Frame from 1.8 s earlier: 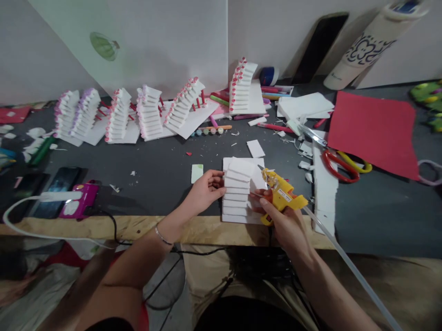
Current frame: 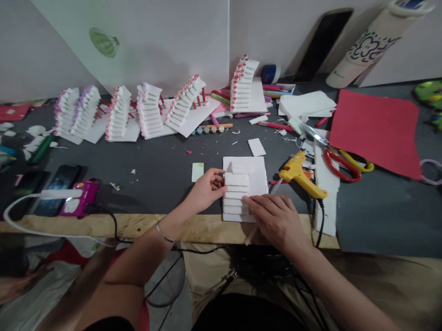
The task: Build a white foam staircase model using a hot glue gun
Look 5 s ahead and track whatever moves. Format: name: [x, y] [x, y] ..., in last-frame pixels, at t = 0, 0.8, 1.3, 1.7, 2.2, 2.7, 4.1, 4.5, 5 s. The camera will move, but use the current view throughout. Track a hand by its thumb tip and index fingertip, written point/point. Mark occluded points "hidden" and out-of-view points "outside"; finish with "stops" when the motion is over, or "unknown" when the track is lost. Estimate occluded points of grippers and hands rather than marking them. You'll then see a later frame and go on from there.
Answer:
yellow hot glue gun: [299, 174] [299, 174] [299, 174] [299, 174] [299, 174] [299, 174] hidden [263, 202] [260, 203]
short section of white foam steps: [240, 168] [240, 168] [240, 168] [240, 168] [239, 161] [243, 166] [252, 148] stops
left hand: [227, 188]/[226, 176] [233, 217]/[239, 200] [232, 219]/[239, 206] [228, 214]/[231, 205] [222, 167]/[221, 173] [227, 165]/[225, 175] [232, 189]/[233, 177] stops
right hand: [256, 210]/[243, 200] [254, 210]/[241, 199] [257, 212]/[250, 211] [262, 169]/[261, 167] [246, 163]/[253, 161] [250, 172]/[255, 173] unknown

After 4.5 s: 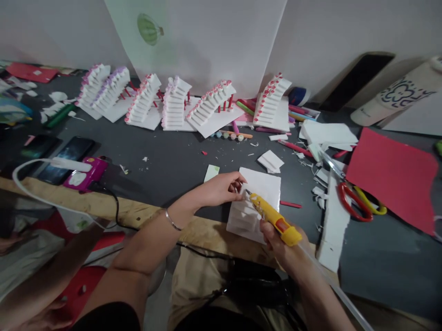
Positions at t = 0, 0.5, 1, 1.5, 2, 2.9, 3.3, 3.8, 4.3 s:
yellow hot glue gun: [274, 220] [273, 220] [277, 222] [288, 226] [297, 231] [279, 227] [281, 228] [273, 225] [271, 224]
right hand: [259, 224]/[262, 233] [257, 220]/[265, 241] [260, 220]/[261, 236] [268, 224]/[276, 245] [278, 229]/[288, 251] [262, 225]/[272, 243] [264, 226]/[273, 243] [259, 223]/[270, 241] [258, 222]/[265, 237]

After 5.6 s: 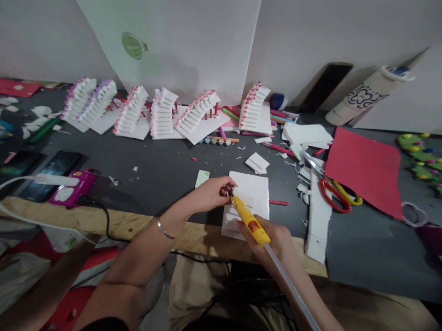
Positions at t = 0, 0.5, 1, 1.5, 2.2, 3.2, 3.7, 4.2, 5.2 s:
yellow hot glue gun: [251, 222] [260, 225] [274, 229] [267, 222] [296, 224] [367, 229] [384, 216] [378, 214] [367, 211]
short section of white foam steps: [256, 165] [256, 165] [256, 165] [256, 165] [256, 165] [256, 165] [256, 165] [256, 165] [261, 186]
left hand: [232, 203]/[236, 192] [236, 203]/[235, 191] [236, 203]/[236, 190] [236, 203]/[237, 191] [236, 201]/[235, 189] [323, 256]/[312, 245] [229, 186]/[229, 191] [236, 197]/[235, 185] [230, 174]/[230, 180]
right hand: [240, 223]/[250, 236] [249, 225]/[259, 241] [258, 228]/[270, 247] [250, 223]/[260, 238] [287, 218]/[277, 239] [371, 225]/[308, 219] [396, 206]/[365, 213] unknown

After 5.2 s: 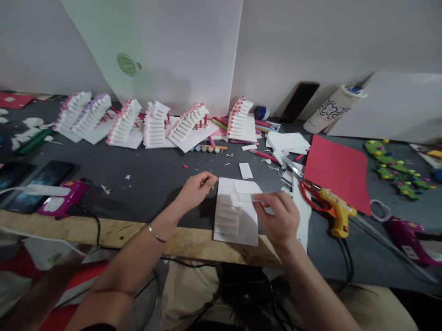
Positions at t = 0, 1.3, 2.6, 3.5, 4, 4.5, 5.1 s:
short section of white foam steps: [246, 190] [235, 202] [240, 189] [234, 191] stops
left hand: [219, 180]/[219, 186] [231, 191]/[228, 191] [224, 209]/[224, 189] [224, 208]/[224, 196] stops
right hand: [258, 198]/[252, 199] [254, 209]/[244, 208] [249, 190]/[247, 196] [241, 190]/[245, 201] stops

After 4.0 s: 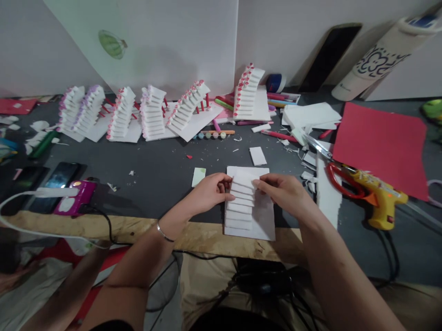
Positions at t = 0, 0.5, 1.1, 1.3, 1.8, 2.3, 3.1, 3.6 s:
left hand: [234, 200]/[233, 186] [233, 198]/[233, 186] [234, 198]/[233, 187] [234, 199]/[232, 187] [234, 200]/[233, 187] [236, 191]/[231, 186] stops
right hand: [252, 180]/[257, 191] [251, 178]/[259, 191] [252, 179]/[257, 190] [252, 179]/[256, 189] [253, 183]/[251, 184] [249, 189]/[250, 183] stops

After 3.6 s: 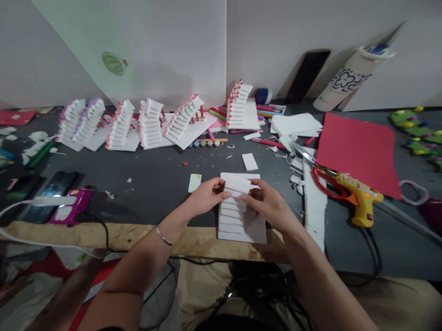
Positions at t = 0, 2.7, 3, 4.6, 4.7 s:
short section of white foam steps: [237, 186] [226, 183] stops
left hand: [231, 195]/[229, 190] [200, 199]/[204, 208] outside/[301, 307] [201, 185]/[207, 176] [202, 196]/[208, 185]
right hand: [240, 195]/[243, 186] [355, 285]/[339, 276] [305, 291]/[256, 288] unknown

